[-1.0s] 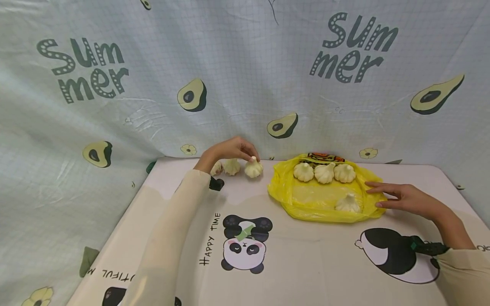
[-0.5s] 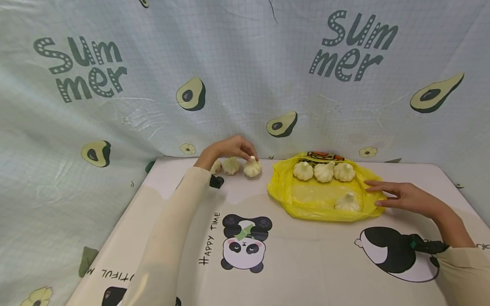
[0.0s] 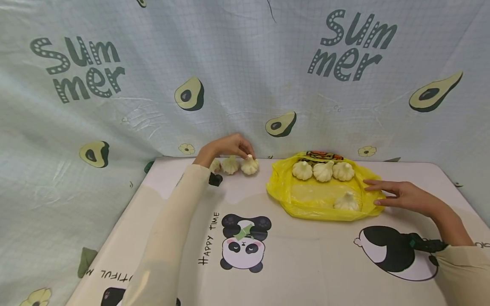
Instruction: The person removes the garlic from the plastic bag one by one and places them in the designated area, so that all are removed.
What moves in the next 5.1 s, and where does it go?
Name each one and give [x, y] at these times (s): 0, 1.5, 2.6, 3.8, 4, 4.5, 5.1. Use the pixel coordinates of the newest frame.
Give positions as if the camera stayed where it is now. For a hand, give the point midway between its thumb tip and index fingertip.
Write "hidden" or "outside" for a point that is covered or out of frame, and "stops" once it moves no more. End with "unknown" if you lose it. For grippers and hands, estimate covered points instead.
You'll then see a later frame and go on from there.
left hand: [249, 159] [246, 160] [272, 160] [327, 186] [332, 188] [343, 193] [348, 195]

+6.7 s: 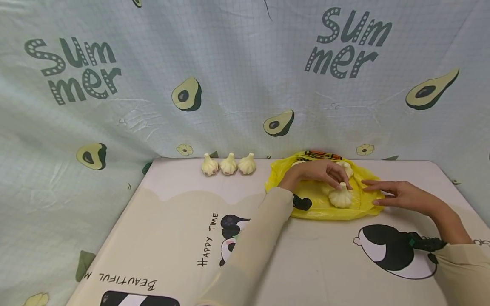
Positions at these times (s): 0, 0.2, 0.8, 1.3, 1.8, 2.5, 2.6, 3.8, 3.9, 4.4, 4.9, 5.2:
white garlic bulb: [341, 197] [343, 198] [341, 198] [334, 195] [322, 194] [293, 191] [288, 189] [238, 186] [237, 186] [228, 185] [217, 186] [213, 184]
left hand: [342, 189] [343, 190] [344, 192] [342, 189] [328, 189] [297, 184] [291, 183] [238, 179] [237, 179] [228, 178] [216, 177] [212, 176]

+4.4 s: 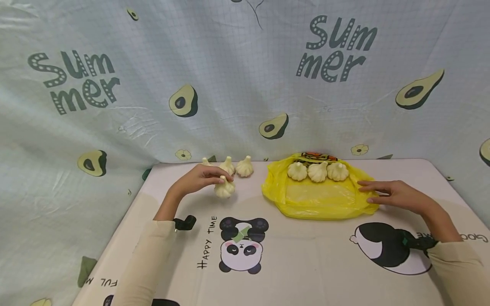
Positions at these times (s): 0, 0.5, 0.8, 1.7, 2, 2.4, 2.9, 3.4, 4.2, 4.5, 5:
white garlic bulb: [224, 188] [214, 188] [210, 187] [201, 186] stops
left hand: [225, 181] [214, 180] [209, 179] [200, 178] [199, 178] [199, 179] [201, 177] [202, 174] [226, 167] [239, 167] [261, 164]

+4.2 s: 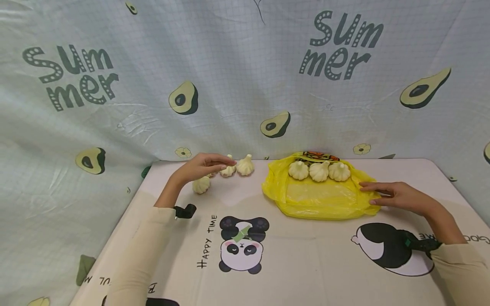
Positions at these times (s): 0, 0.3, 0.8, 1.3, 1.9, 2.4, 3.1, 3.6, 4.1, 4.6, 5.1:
white garlic bulb: [299, 170] [299, 170] [299, 170] [299, 170] [299, 170] [300, 169] [301, 169] [301, 169] [299, 169] [290, 169] [276, 169]
left hand: [227, 166] [240, 167] [262, 163] [284, 160] [299, 163] [304, 163] [306, 163] [305, 162] [302, 161] [293, 161] [280, 161]

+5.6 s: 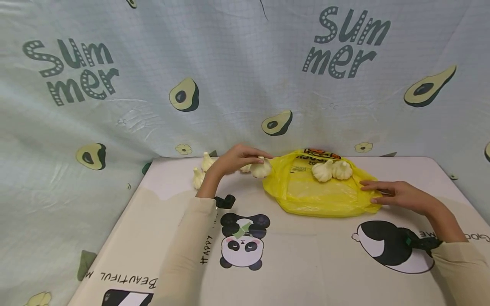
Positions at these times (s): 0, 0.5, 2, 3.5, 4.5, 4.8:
white garlic bulb: [261, 168] [249, 169] [233, 173] [225, 179] stops
left hand: [264, 160] [251, 162] [236, 166] [227, 173] [225, 175] [224, 177]

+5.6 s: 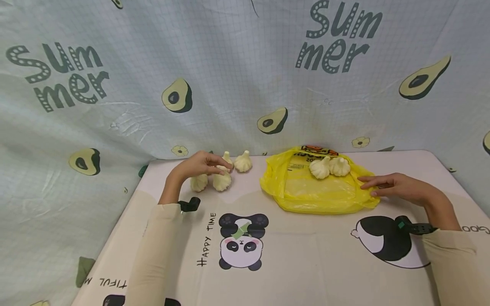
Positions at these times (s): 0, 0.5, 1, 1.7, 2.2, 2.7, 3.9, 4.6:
white garlic bulb: [339, 167] [339, 167] [339, 167] [339, 167] [341, 172] [337, 173] [325, 174] [309, 175]
left hand: [224, 171] [241, 168] [280, 165] [331, 158] [341, 165] [342, 168] [331, 165] [314, 166]

